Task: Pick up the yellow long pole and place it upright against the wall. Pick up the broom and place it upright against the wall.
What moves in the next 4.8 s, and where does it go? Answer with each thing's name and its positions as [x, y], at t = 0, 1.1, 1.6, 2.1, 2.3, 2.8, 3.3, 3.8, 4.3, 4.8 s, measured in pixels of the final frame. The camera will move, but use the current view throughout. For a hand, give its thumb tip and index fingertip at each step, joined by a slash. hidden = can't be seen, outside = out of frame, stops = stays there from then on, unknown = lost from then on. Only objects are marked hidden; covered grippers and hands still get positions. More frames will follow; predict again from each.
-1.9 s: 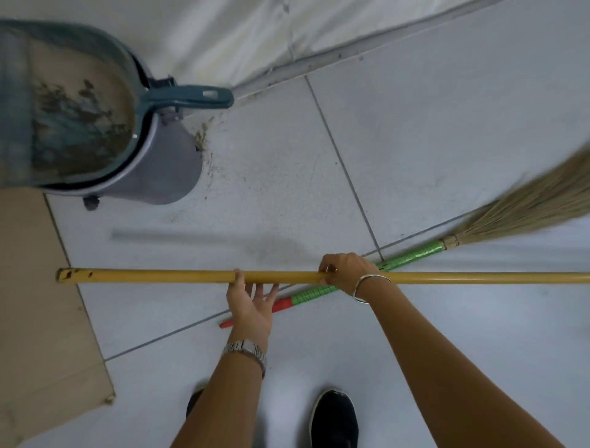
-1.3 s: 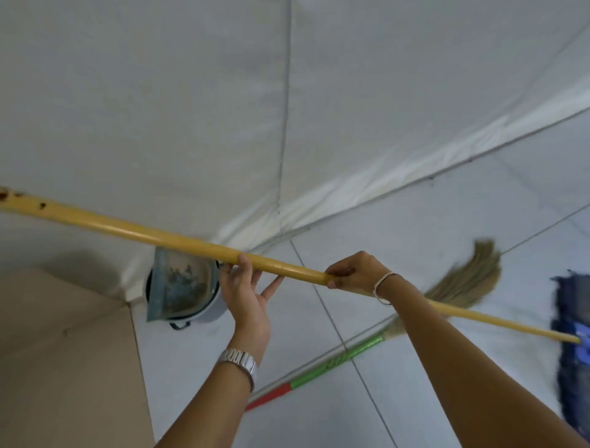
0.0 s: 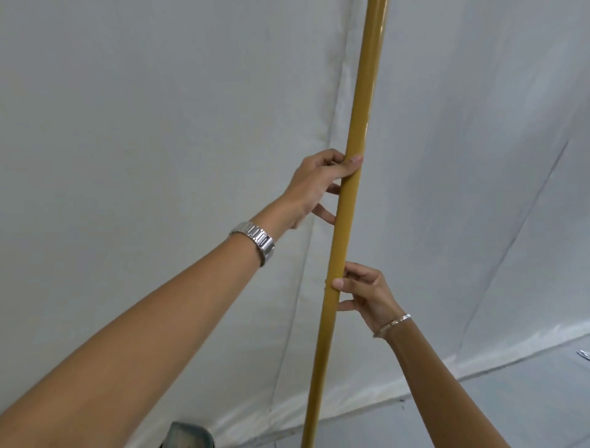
yellow long-pole mop: [339, 249] outside outside outside outside outside outside stops
left hand: [362, 156]/[351, 172] outside outside outside outside outside outside outside [6, 158]/outside [223, 337]/[220, 309]
right hand: [330, 289]/[327, 271] outside outside outside outside outside outside outside [85, 184]/[107, 147] [266, 339]/[281, 313]

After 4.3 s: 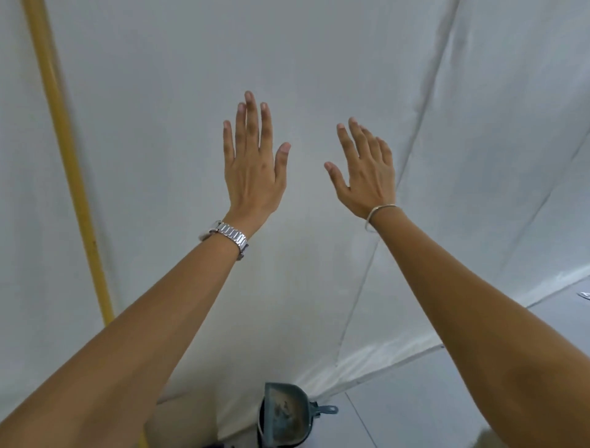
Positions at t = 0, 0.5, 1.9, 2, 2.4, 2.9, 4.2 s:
straw broom with red and green handle: hidden [482, 433] outside outside outside [420, 423] outside
left hand: [284, 141]/[261, 103] [394, 295]/[381, 272] outside outside outside [324, 371]/[314, 363] outside
right hand: [329, 162]/[342, 126] [423, 294]/[425, 271] outside outside outside [350, 403]/[347, 394] [36, 342]/[50, 317]

